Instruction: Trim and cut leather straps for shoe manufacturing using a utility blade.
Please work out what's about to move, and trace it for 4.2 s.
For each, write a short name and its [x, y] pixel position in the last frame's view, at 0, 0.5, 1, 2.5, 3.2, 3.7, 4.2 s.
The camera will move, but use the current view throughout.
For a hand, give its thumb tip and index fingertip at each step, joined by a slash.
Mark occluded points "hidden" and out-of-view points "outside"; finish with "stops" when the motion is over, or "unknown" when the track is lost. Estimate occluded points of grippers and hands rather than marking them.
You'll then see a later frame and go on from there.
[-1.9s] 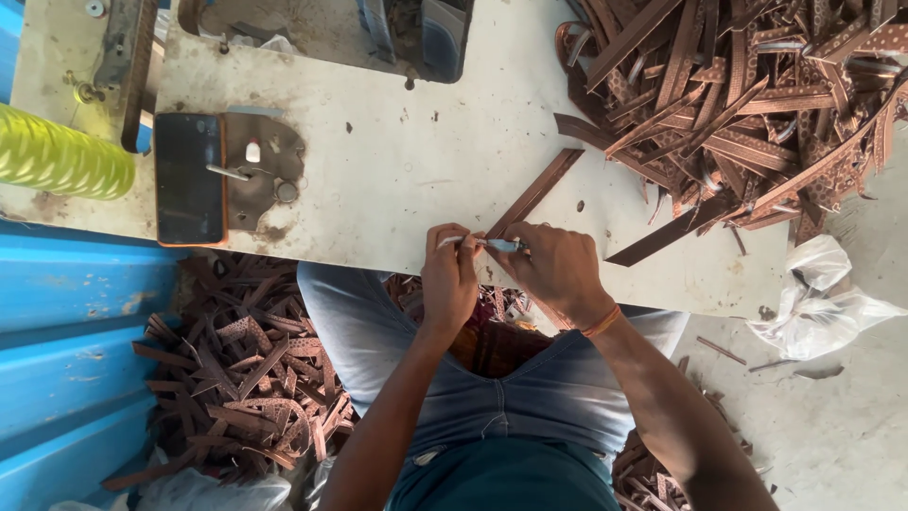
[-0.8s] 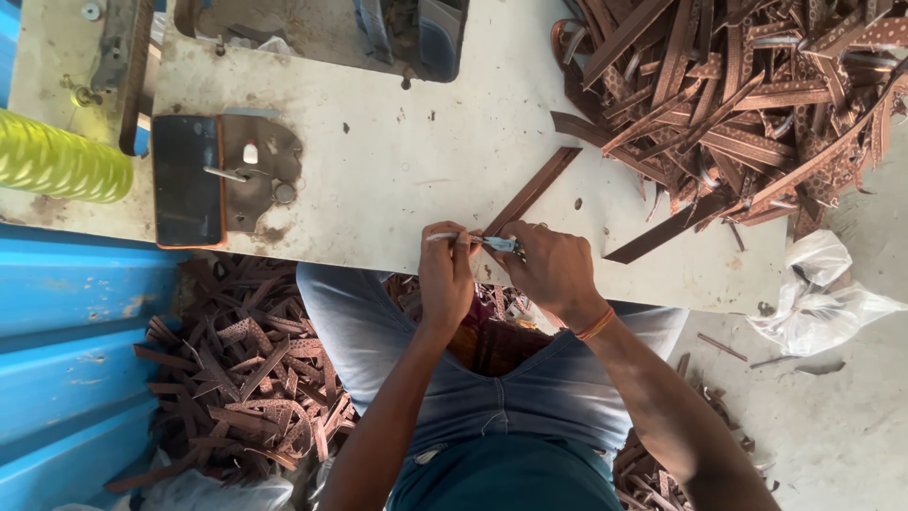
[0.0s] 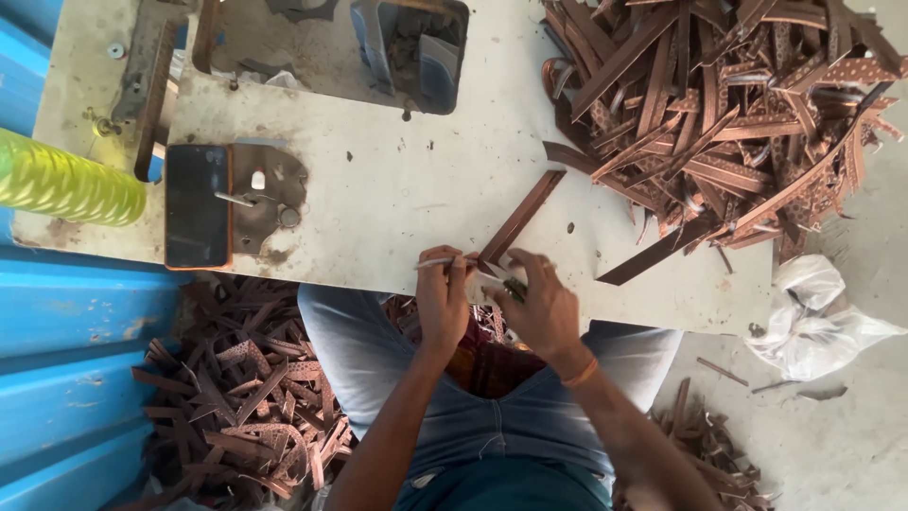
small metal thread snips: [506, 281] [545, 309] hidden [730, 147] [547, 297] [540, 291] [511, 291]
brown V-shaped leather strap: [498, 246] [546, 271] hidden [278, 400] stops
brown V-shaped leather strap: hidden hidden hidden hidden [491, 269] [487, 264] [482, 246]
thin leather trimming: [436, 263] [365, 276] hidden hidden hidden hidden hidden
left hand: [461, 260]/[464, 261] [363, 288]/[380, 284] [473, 329]/[476, 327] [485, 339]/[482, 342] [498, 292]/[488, 284] [488, 284]/[483, 278] [483, 285]/[481, 261]
right hand: [490, 288]/[509, 256] [523, 310]/[536, 288] [415, 411]/[386, 376] [720, 149]/[742, 141] [532, 296]/[535, 279] [513, 288]/[511, 262] [500, 287]/[504, 266]

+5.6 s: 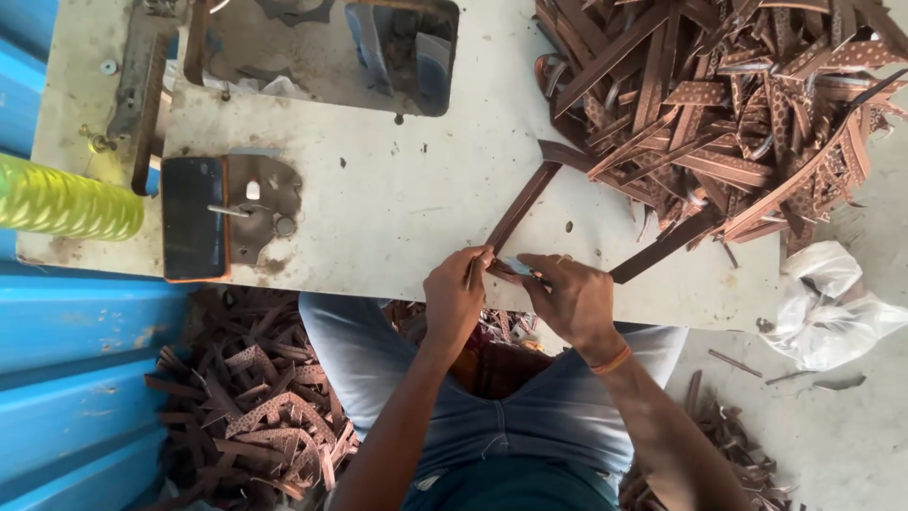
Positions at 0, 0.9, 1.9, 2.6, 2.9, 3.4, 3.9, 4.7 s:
small metal thread snips: [519, 268] [515, 269] [508, 266] [513, 269] [508, 266] [506, 271] [501, 268] [498, 272]
left hand: [488, 255]/[487, 247] [480, 251]/[487, 248] [481, 252]/[486, 248] [476, 255]/[483, 255] [479, 259]/[483, 258] [473, 262]/[475, 260] [469, 257]/[472, 258] [461, 252]/[464, 256]
right hand: [524, 275]/[524, 256] [513, 275]/[514, 263] [512, 269]/[513, 262] [521, 275]/[519, 262] [507, 268]/[513, 265] [507, 277]/[509, 264] [501, 271]/[509, 269] [499, 275]/[502, 268]

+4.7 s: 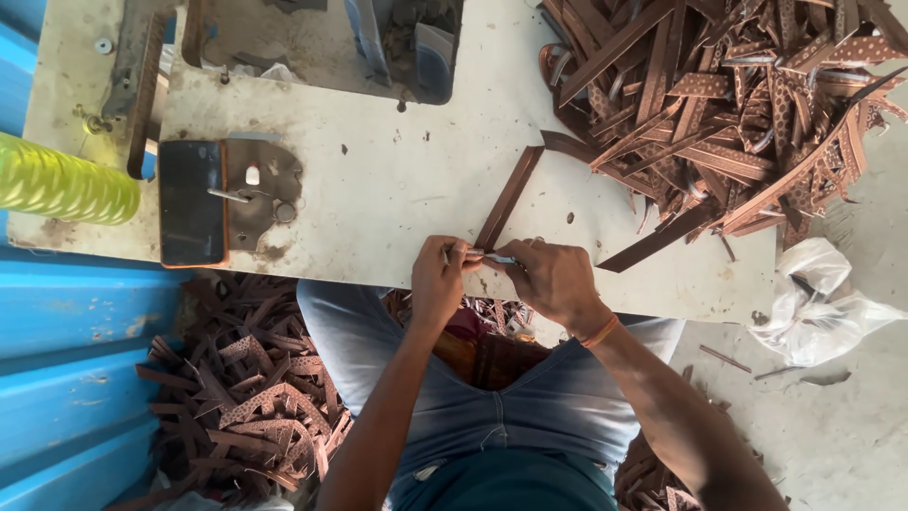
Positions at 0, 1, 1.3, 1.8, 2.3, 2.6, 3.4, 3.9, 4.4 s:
left hand: [461, 240]/[464, 244] [454, 245]/[455, 250] [453, 246]/[456, 250] [449, 243]/[455, 248] [450, 245]/[455, 248] [444, 244]/[450, 247] [445, 251]/[449, 252] [439, 248]/[446, 249] [438, 248]/[445, 249]
right hand: [501, 262]/[504, 256] [496, 262]/[498, 250] [497, 259]/[501, 256] [491, 260]/[496, 255] [489, 259]/[491, 251] [486, 262]/[487, 252] [488, 264]/[490, 250] [485, 264]/[485, 257] [483, 262]/[483, 255]

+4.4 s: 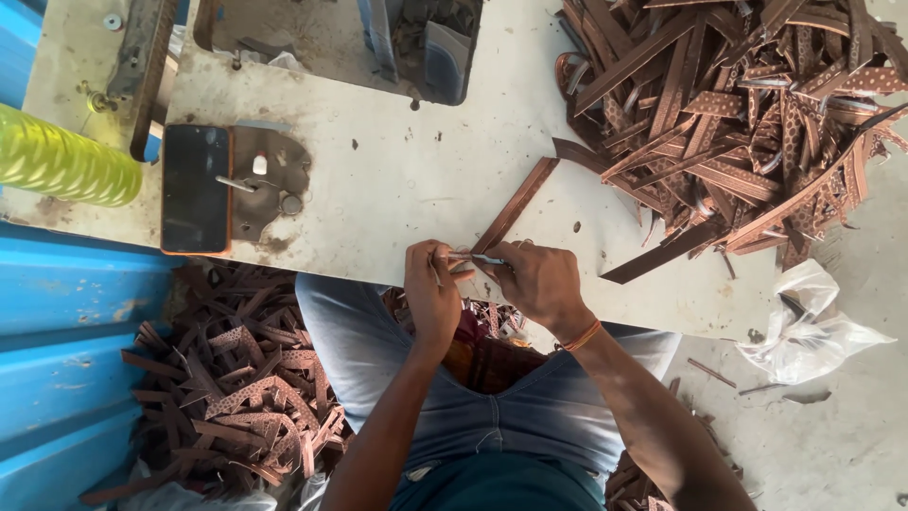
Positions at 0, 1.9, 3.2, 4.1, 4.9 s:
small metal thread snips: [490, 260] [590, 218] [606, 221] [568, 271] [548, 250]
brown V-shaped leather strap: [491, 238] hidden [283, 374] stops
brown V-shaped leather strap: hidden hidden [601, 160] [478, 270] [487, 238]
left hand: [444, 248]/[450, 249] [476, 320]/[477, 318] [477, 326]/[477, 323] [469, 290]/[469, 271] [496, 268]/[487, 250]
right hand: [489, 264]/[489, 257] [585, 227]/[574, 212] [584, 216]/[582, 203] [558, 268]/[554, 248] [517, 258]/[527, 228]

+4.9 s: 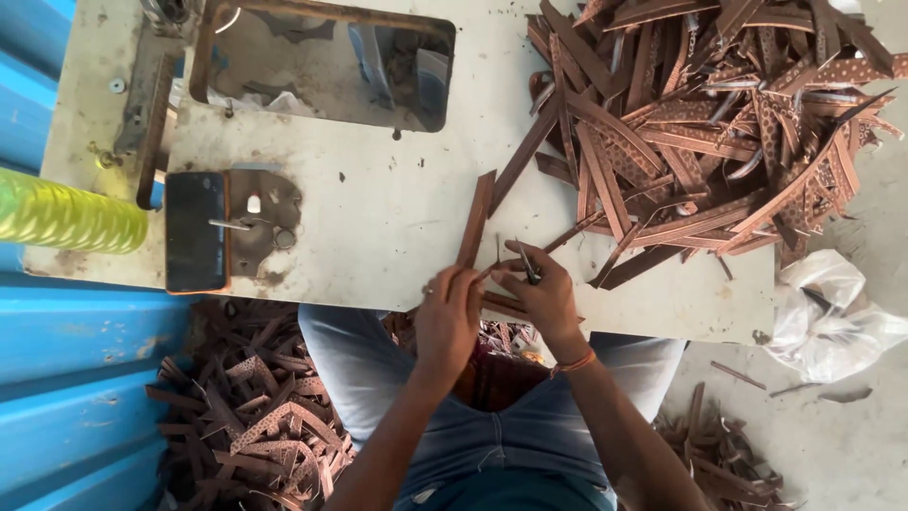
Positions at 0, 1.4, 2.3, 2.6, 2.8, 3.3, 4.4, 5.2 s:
small metal thread snips: [528, 265] [505, 270] [517, 289] [501, 293] [492, 286] [488, 287] [480, 286] [493, 286]
right hand: [497, 275]/[506, 245] [493, 274]/[503, 264] [498, 297]/[508, 268] [490, 300]/[499, 277] [492, 296]/[498, 280] [489, 294]/[491, 282] [480, 288]/[484, 281] [498, 289]/[498, 281]

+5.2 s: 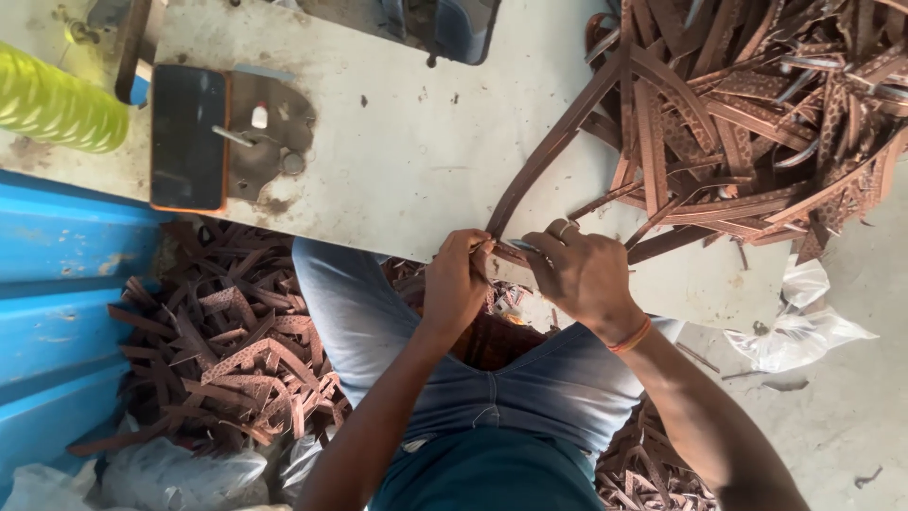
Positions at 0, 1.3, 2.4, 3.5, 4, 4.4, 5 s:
small metal thread snips: [522, 246] [506, 247] [532, 243] [514, 239] [498, 231] [506, 235] [497, 230]
brown V-shaped leather strap: [497, 224] [493, 221] [476, 213] [488, 210] stops
left hand: [488, 242]/[484, 239] [480, 237]/[480, 237] [471, 236]/[464, 230] [472, 228]/[466, 224] [469, 231]/[465, 227] [464, 222]/[458, 225] [465, 226]/[458, 227]
right hand: [528, 249]/[528, 241] [510, 249]/[515, 242] [515, 256]/[533, 229] [501, 238]/[512, 228] [490, 235]/[499, 231] [504, 242]/[509, 229] [489, 233]/[498, 231]

